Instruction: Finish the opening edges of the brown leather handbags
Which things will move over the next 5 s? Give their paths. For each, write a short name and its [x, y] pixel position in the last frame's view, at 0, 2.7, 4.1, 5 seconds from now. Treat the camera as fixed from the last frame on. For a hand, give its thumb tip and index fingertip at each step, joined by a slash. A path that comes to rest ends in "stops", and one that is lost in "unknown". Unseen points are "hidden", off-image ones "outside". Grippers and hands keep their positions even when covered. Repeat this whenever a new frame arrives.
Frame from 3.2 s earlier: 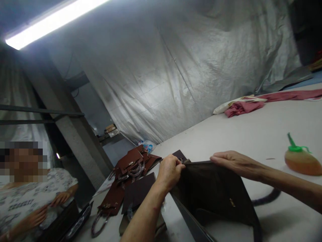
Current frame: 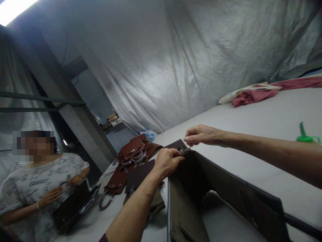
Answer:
dark brown leather handbag with olive lining: [214, 195] [89, 157] [140, 179] [140, 179]
dark brown leather handbag with olive lining: [175, 145] [175, 145] [179, 158] [227, 190]
left hand: [183, 159]/[185, 160] outside/[83, 225] [185, 158]/[184, 156] unknown
right hand: [184, 145]/[186, 148] [109, 190]/[102, 169] [191, 164]/[194, 157] [197, 177]/[195, 168]

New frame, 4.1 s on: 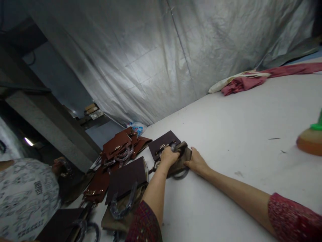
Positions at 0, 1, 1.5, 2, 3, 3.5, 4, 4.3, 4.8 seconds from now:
dark brown leather handbag with olive lining: [171, 153] [294, 241] hidden hidden hidden hidden hidden hidden hidden
right hand: [184, 159]/[187, 150] [195, 179]/[191, 167] [237, 219]/[218, 206] outside [141, 202]/[146, 206] [143, 202]/[149, 205] [157, 180]/[160, 183] [157, 178]/[161, 181] [170, 179]/[168, 176]

